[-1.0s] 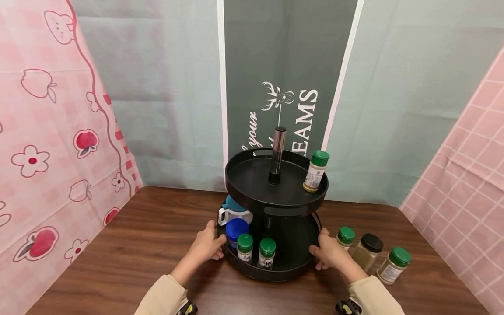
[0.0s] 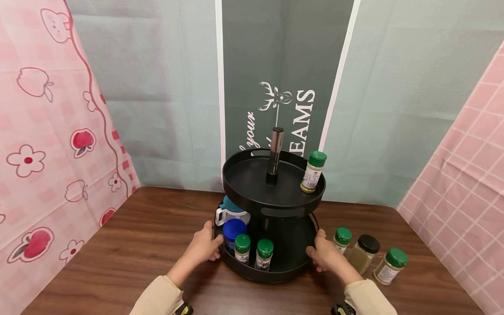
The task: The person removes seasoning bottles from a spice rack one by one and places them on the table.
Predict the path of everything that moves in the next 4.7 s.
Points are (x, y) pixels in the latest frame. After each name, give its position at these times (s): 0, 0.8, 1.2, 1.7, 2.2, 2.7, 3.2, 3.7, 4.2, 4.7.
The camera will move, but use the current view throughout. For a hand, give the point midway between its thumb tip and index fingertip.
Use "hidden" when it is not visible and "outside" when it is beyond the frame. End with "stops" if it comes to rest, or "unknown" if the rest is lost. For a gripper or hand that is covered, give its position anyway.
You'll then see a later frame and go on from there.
left hand: (222, 234) (222, 238) (227, 235) (238, 238) (257, 244) (274, 252) (282, 259) (275, 259) (276, 259) (279, 256)

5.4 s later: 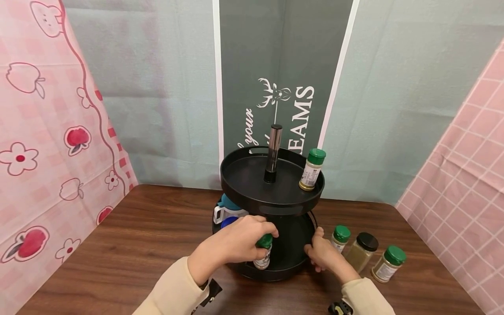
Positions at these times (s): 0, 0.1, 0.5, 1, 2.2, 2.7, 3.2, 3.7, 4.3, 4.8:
small green-capped spice bottle: (263, 250) (263, 250) (254, 252) (234, 252) (200, 240) (189, 234) (181, 231) stops
left hand: (276, 247) (277, 248) (267, 247) (244, 247) (205, 236) (195, 229) (186, 226) (182, 225) (183, 223) (188, 223)

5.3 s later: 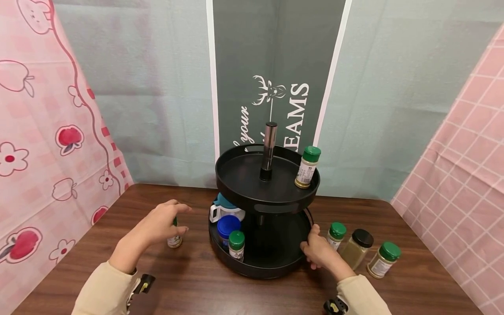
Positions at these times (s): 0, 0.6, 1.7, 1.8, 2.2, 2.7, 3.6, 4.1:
left hand: (192, 223) (207, 231) (237, 239) (241, 241) (247, 247) (248, 249) (249, 243) (246, 231)

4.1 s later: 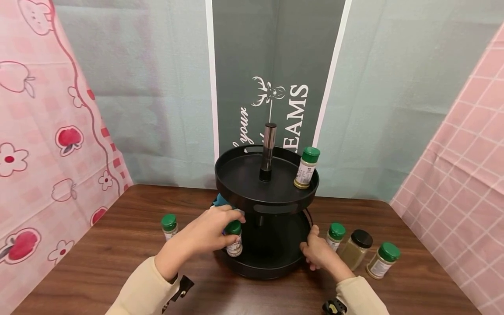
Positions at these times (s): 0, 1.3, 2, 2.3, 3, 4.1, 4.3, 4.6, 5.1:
small green-capped spice bottle: (234, 238) (210, 233) (200, 228) (196, 224) (188, 222) (187, 220) (186, 220) (185, 216) (185, 216)
left hand: (246, 232) (219, 228) (207, 224) (203, 219) (195, 214) stops

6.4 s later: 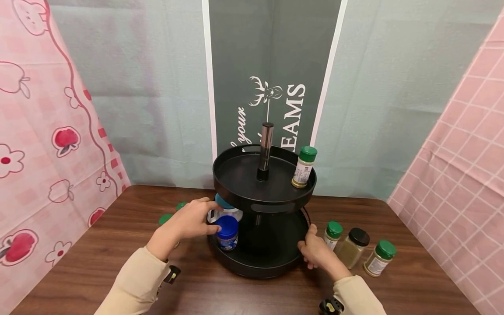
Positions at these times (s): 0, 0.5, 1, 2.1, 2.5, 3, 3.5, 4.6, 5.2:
blue jar with blue lid: (228, 233) (228, 233) (229, 233) (230, 235) (226, 229) (224, 227) (221, 228) (195, 239) (184, 248)
left hand: (225, 222) (236, 227) (241, 232) (240, 236) (239, 226) (238, 225) (234, 225) (206, 239) (193, 246)

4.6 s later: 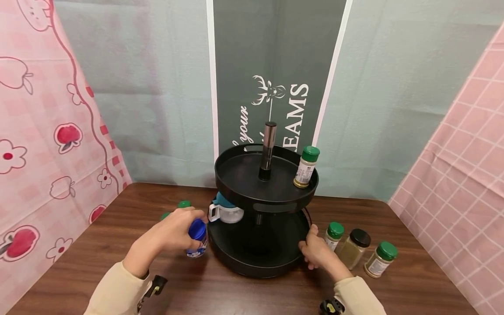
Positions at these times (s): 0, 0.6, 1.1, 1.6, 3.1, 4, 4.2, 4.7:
blue jar with blue lid: (196, 238) (185, 246) (172, 253) (161, 256) (153, 255) (155, 260) stops
left hand: (207, 237) (194, 245) (179, 253) (169, 255) (164, 245) (177, 245) (181, 245) (194, 234)

